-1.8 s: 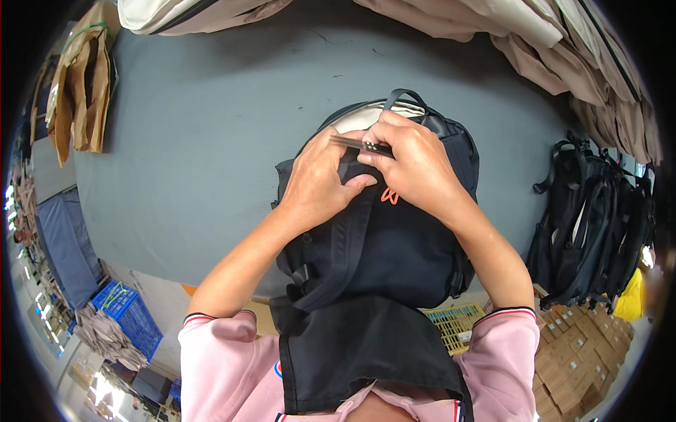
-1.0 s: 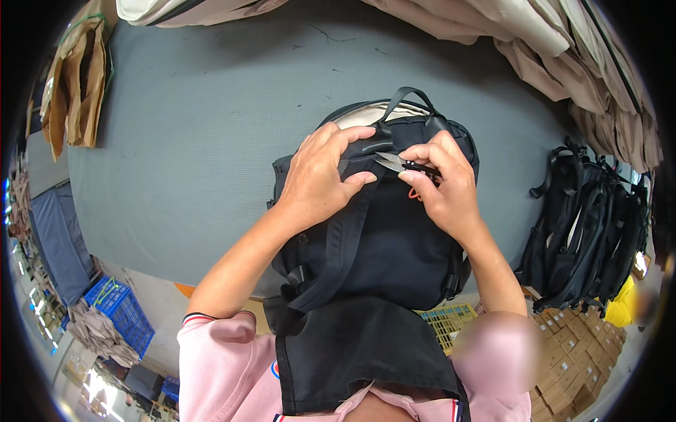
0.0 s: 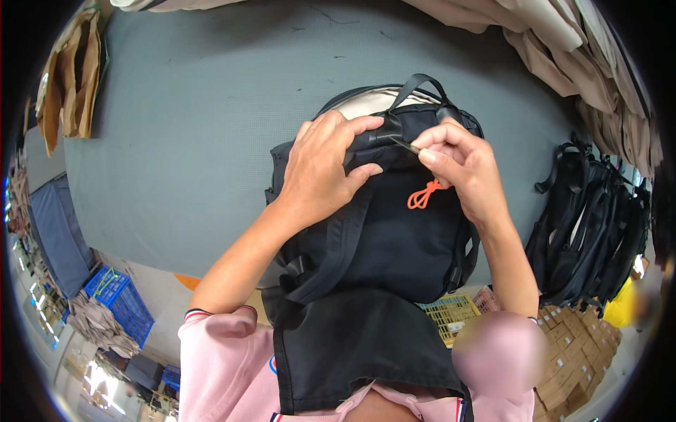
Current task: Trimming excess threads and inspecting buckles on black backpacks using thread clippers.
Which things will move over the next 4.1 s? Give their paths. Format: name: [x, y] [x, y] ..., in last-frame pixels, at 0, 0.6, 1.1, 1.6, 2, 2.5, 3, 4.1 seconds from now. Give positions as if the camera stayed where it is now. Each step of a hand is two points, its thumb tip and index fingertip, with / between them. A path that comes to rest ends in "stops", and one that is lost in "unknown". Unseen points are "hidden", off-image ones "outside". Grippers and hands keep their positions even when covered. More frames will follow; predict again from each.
black backpack: [378, 200] [378, 202] [383, 199] [380, 192] [377, 190] [385, 202] [394, 217] [389, 213]
thread clippers with orange cord: [412, 148] [408, 157] [411, 152] [403, 133] [407, 130] [411, 143] [482, 198] [424, 190]
left hand: [370, 170]/[377, 123] [348, 152]/[366, 129] [337, 133]/[351, 126] [347, 115]/[348, 111] [366, 108]/[369, 115] [383, 154]/[393, 136] [379, 161]/[397, 152] [385, 179]/[395, 132]
right hand: [416, 160]/[417, 147] [409, 163]/[416, 152] [410, 157]/[418, 148] [401, 137]/[411, 129] [403, 141]/[412, 124] [400, 160]/[397, 142] [453, 197]/[451, 203] [406, 194]/[418, 175]

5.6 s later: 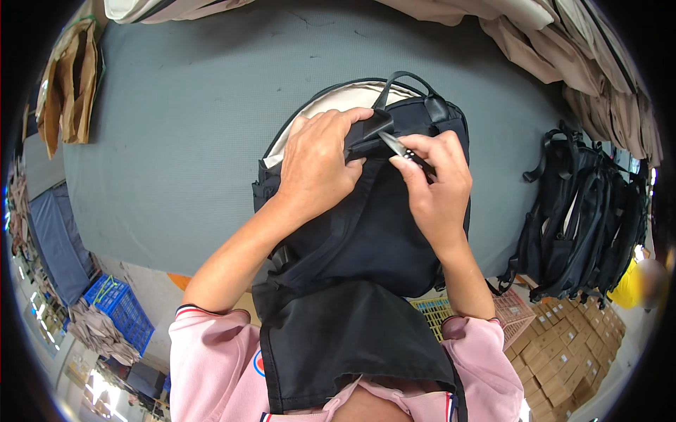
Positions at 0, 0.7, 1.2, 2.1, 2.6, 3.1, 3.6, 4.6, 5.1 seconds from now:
black backpack: [364, 195] [363, 190] [362, 189] [367, 190] [364, 178] [376, 193] [406, 280] [353, 175] [353, 181]
thread clippers with orange cord: [405, 153] [397, 128] [401, 124] [446, 121] [443, 215] [475, 208] [495, 241] [479, 96] [496, 108]
left hand: [355, 157]/[367, 115] [356, 161]/[360, 102] [349, 156]/[358, 102] [354, 164]/[369, 105] [309, 200]/[299, 179] [302, 223]/[304, 207] [213, 349]/[250, 242] [284, 34]/[286, 46] [265, 110]/[273, 107]
right hand: [395, 159]/[404, 145] [384, 132]/[391, 114] [393, 128]/[408, 116] [425, 124]/[419, 109] [426, 201]/[428, 189] [463, 201]/[468, 193] [475, 253]/[481, 232] [465, 87]/[463, 90] [479, 98]/[477, 97]

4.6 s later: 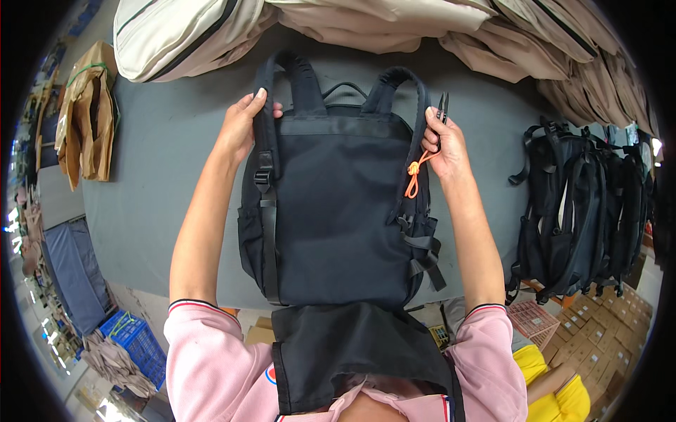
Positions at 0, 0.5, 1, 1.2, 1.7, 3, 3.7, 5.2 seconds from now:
black backpack: [336, 203] [335, 207] [323, 243] [323, 252] [372, 262] [349, 257] [344, 257] [349, 249]
thread clippers with orange cord: [443, 112] [457, 119] [329, 205] [343, 211] [349, 255] [395, 304] [393, 313] [377, 286]
left hand: [265, 88]/[270, 97] [257, 154]/[264, 150] [288, 223]/[300, 217] [320, 294]/[313, 258] [322, 309]/[305, 285] [351, 321]/[357, 295] [351, 322]/[352, 299] [352, 335]/[343, 313]
right hand: [427, 107]/[428, 110] [438, 114]/[439, 113] [314, 206]/[302, 183] [313, 225]/[301, 204] [329, 266]/[312, 261] [382, 306]/[397, 296] [384, 316]/[395, 308] [341, 289]/[367, 262]

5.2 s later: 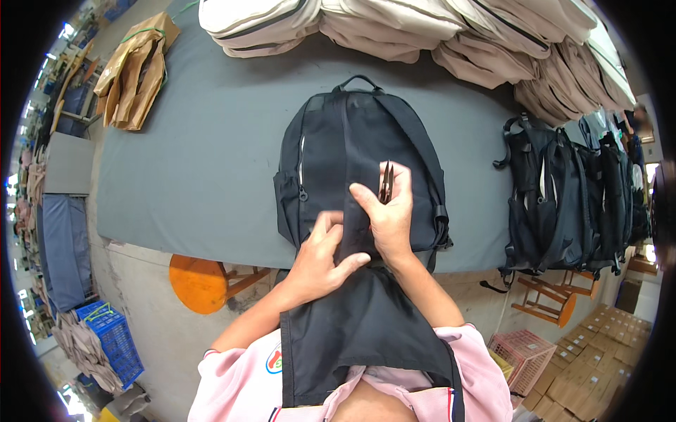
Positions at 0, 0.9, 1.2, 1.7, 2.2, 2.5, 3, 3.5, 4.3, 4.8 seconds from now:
black backpack: [361, 171] [357, 172] [357, 172] [356, 176] [357, 177] [356, 176] [336, 182] stops
thread clippers with orange cord: [387, 184] [385, 210] [387, 210] [400, 204] [350, 226] [352, 217] [325, 217] [339, 240] [351, 220] [349, 228]
left hand: [360, 253]/[353, 228] [359, 225]/[343, 204] [361, 228]/[343, 207] [355, 201]/[338, 182] [344, 123]/[353, 131] [280, 231]/[278, 209] [306, 250]/[301, 235] [322, 255]/[314, 235] [314, 257]/[321, 222] [309, 199]/[305, 212]
right hand: [357, 182]/[378, 164] [377, 216]/[388, 198] [380, 213]/[387, 199] [387, 212]/[398, 194] [349, 227]/[338, 211] [349, 221]/[343, 205] [316, 224]/[317, 209] [334, 245]/[338, 231] [331, 236]/[328, 222] [333, 235]/[337, 229]

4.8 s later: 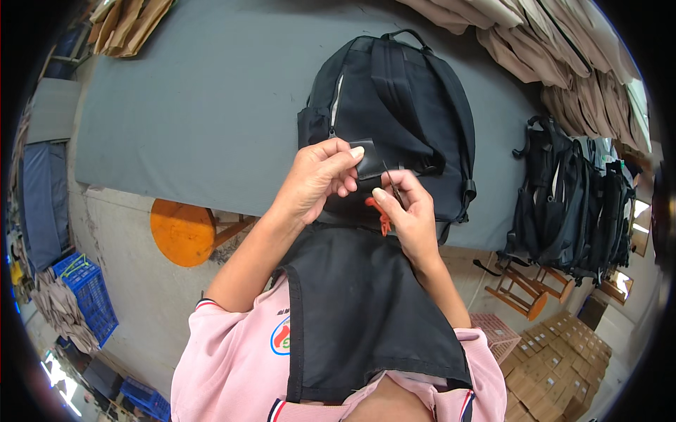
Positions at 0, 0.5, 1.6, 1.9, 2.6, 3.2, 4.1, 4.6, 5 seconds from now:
black backpack: [389, 131] [388, 128] [403, 139] [432, 149] [447, 162] [450, 157] [445, 163] stops
thread clippers with orange cord: [394, 188] [396, 197] [409, 240] [425, 245] [464, 262] [469, 255] [485, 273] [481, 253] [473, 246]
left hand: [359, 147]/[350, 161] [359, 146]/[350, 152] [352, 183]/[351, 169] [430, 195]/[426, 180] [464, 200]/[448, 197] [464, 225]/[484, 192] [449, 227]/[456, 232] [449, 234]/[454, 236] [448, 234]/[449, 235]
right hand: [375, 193]/[378, 186] [392, 199]/[401, 187] [395, 226]/[397, 219] [420, 235]/[443, 218] [458, 256]/[476, 239] [470, 233]/[485, 240] [466, 258]/[486, 251] [478, 262]/[490, 252] [473, 256]/[483, 241]

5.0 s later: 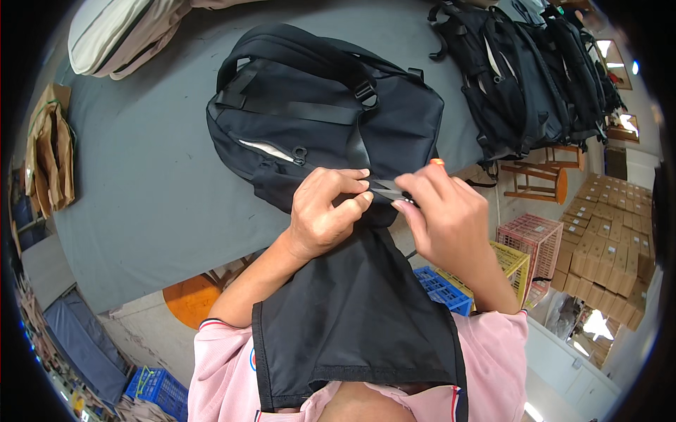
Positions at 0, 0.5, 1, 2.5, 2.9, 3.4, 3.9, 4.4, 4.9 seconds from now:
black backpack: [327, 124] [329, 123] [330, 120] [322, 121] [313, 116] [324, 89] [319, 85] [319, 95] [319, 95]
thread clippers with orange cord: [399, 193] [393, 174] [451, 191] [443, 141] [403, 111] [408, 98] [427, 100] [435, 99] [421, 88]
left hand: [366, 196]/[363, 197] [364, 191]/[359, 196] [362, 180]/[363, 184] [317, 225]/[326, 208] [379, 90]/[378, 75] [390, 69]/[388, 59] [382, 71]/[377, 73] [381, 74]/[375, 61] [383, 78]/[377, 67]
right hand: [408, 203]/[406, 182] [390, 188]/[378, 175] [422, 196]/[431, 189] [426, 133]/[424, 134] [386, 109]/[401, 105] [388, 101]/[391, 89] [415, 103]/[411, 86] [416, 94]/[420, 99] [428, 94]/[423, 78]

